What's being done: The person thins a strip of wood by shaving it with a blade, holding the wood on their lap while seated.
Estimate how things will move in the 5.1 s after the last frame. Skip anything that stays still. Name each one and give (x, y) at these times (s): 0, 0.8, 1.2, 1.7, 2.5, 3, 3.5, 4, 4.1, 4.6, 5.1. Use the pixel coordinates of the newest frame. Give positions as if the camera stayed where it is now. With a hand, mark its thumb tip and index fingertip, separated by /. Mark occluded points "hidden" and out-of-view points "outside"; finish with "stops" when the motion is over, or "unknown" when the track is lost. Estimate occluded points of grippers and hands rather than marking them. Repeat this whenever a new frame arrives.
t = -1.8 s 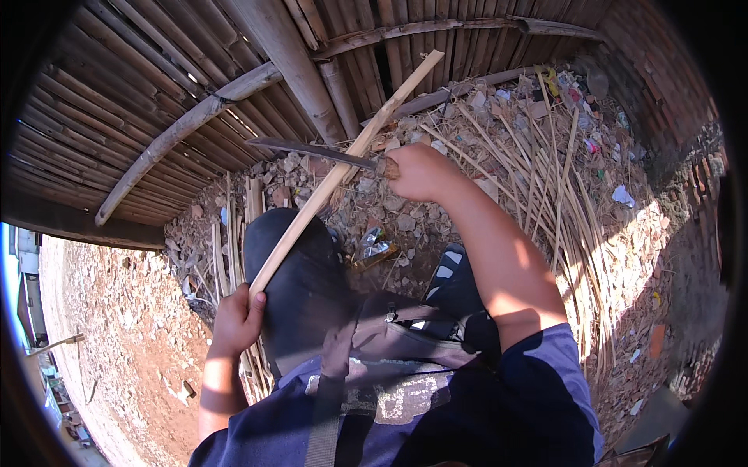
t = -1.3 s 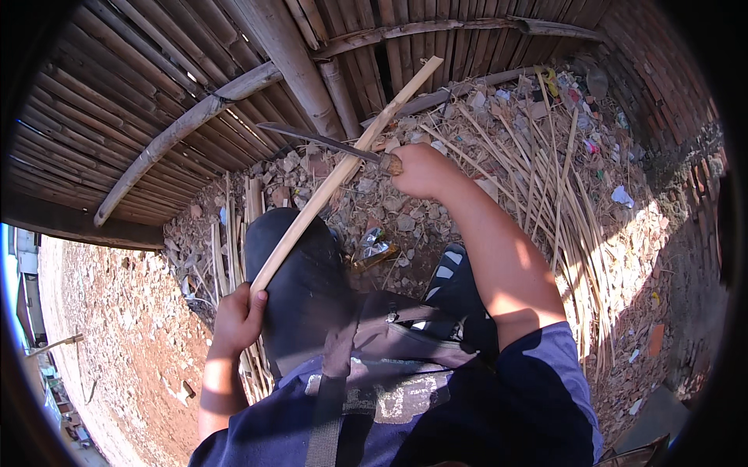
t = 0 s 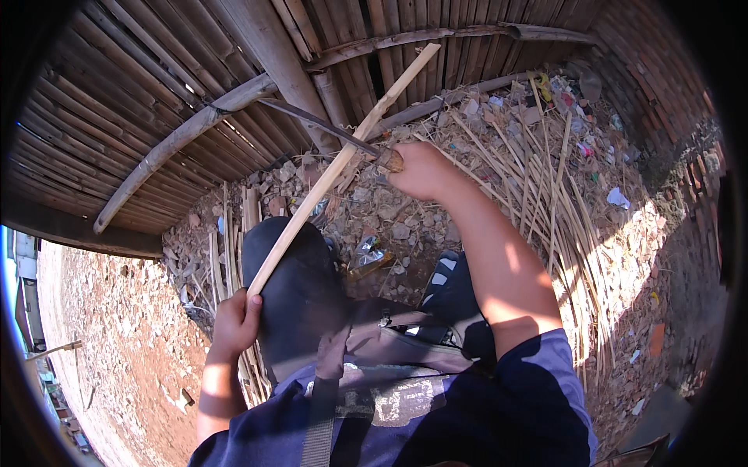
long pale bamboo strip: (333, 170) (350, 191) (347, 179) stops
machete with wooden handle: (333, 130) (310, 205) (310, 193) (322, 177) (313, 200) (326, 160) (340, 159) (321, 180) (328, 173) (329, 166) (328, 166)
right hand: (394, 179)/(392, 167) (387, 217)/(382, 201) (388, 211)/(388, 195) (397, 200)/(399, 185) (391, 210)/(392, 195) (399, 193)/(404, 177) (405, 192)/(404, 172) (395, 201)/(396, 183) (398, 198)/(398, 179) stops

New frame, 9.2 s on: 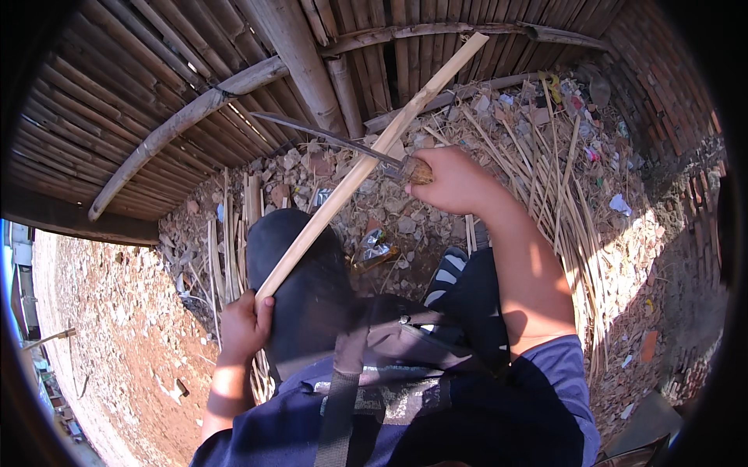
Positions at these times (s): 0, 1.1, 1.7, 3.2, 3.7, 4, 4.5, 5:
long pale bamboo strip: (363, 167) (371, 177) (356, 170) (360, 165) (354, 178) (354, 179) (350, 181) (349, 183)
machete with wooden handle: (344, 141) (373, 112) (346, 132) (409, 85) (338, 185) (358, 133) (358, 117) (381, 106)
left hand: (270, 297)/(256, 311) (261, 290)/(257, 310) (258, 289)/(258, 310) (259, 286)/(258, 305) (261, 306)/(256, 321) (268, 310)/(262, 324) (268, 310)/(261, 324) (267, 304)/(260, 320)
right hand: (409, 189)/(415, 167) (424, 171)/(422, 155) (410, 179)/(413, 166) (437, 156)/(439, 146) (417, 197)/(416, 180) (427, 181)/(428, 163) (420, 175)/(420, 158) (431, 160)/(428, 148)

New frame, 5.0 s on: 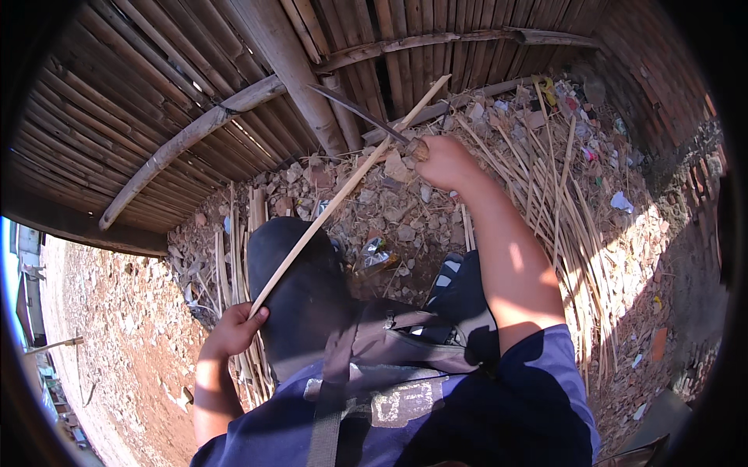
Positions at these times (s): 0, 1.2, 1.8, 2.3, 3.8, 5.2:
machete with wooden handle: (369, 118) (366, 119) (360, 122) (299, 192) (318, 170) (317, 170)
right hand: (419, 167)/(417, 156) (414, 168)/(417, 158) (409, 172)/(409, 159) (381, 208)/(375, 195) (391, 195)/(383, 175) (390, 193)/(386, 179)

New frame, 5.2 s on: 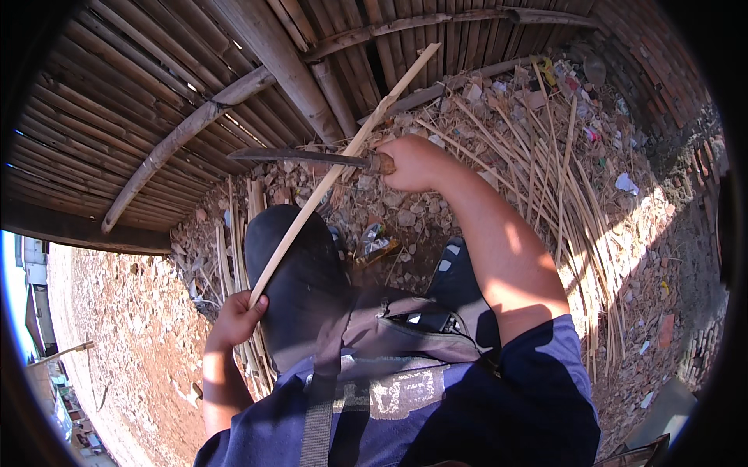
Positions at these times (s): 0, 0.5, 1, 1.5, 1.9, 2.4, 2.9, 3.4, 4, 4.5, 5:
machete with wooden handle: (312, 156) (311, 155) (315, 162) (307, 181) (321, 148) (326, 130) (378, 92) (331, 125) (374, 87) (300, 189) (292, 204)
right hand: (387, 177)/(383, 163) (387, 178)/(379, 160) (391, 180)/(384, 155) (388, 190)/(389, 171) (394, 176)/(392, 162) (395, 172)/(393, 159) (419, 146)/(419, 134) (395, 172)/(393, 157) (414, 149)/(412, 139) (382, 195)/(380, 181) (375, 201)/(369, 187)

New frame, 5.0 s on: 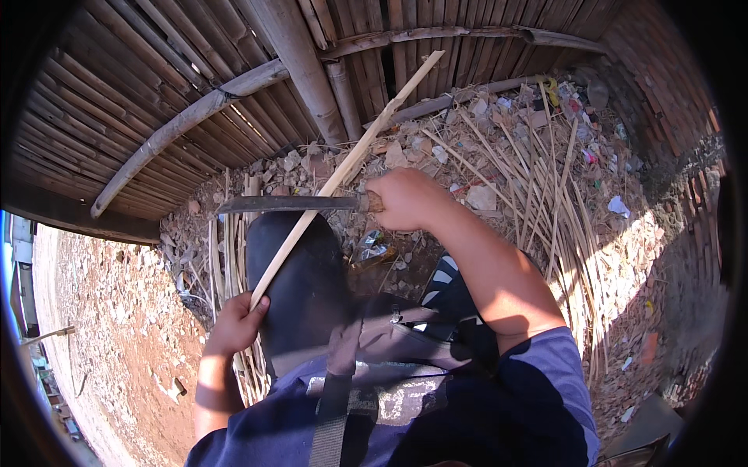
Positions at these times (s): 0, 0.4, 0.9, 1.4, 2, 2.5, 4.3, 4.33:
long pale bamboo strip: (337, 177) (333, 174) (338, 176) (333, 187) (329, 208) (333, 199) hidden hidden
machete with wooden handle: (300, 203) (297, 200) (301, 187) (312, 180) (419, 109) (308, 205) (459, 79) (455, 76)
left hand: (267, 297)/(261, 315) (268, 300)/(262, 316) (266, 305)/(259, 317) (256, 313)/(249, 322) (241, 324)/(232, 327) (237, 329)/(229, 330) (242, 371)/(233, 370) (245, 368)/(238, 367)
right hand: (386, 208)/(380, 193) (384, 201)/(383, 187) (385, 192)/(386, 177) (398, 180)/(397, 164) (434, 166)/(438, 158) (396, 203)/(388, 184) (461, 143)/(465, 143) (461, 142)/(465, 141)

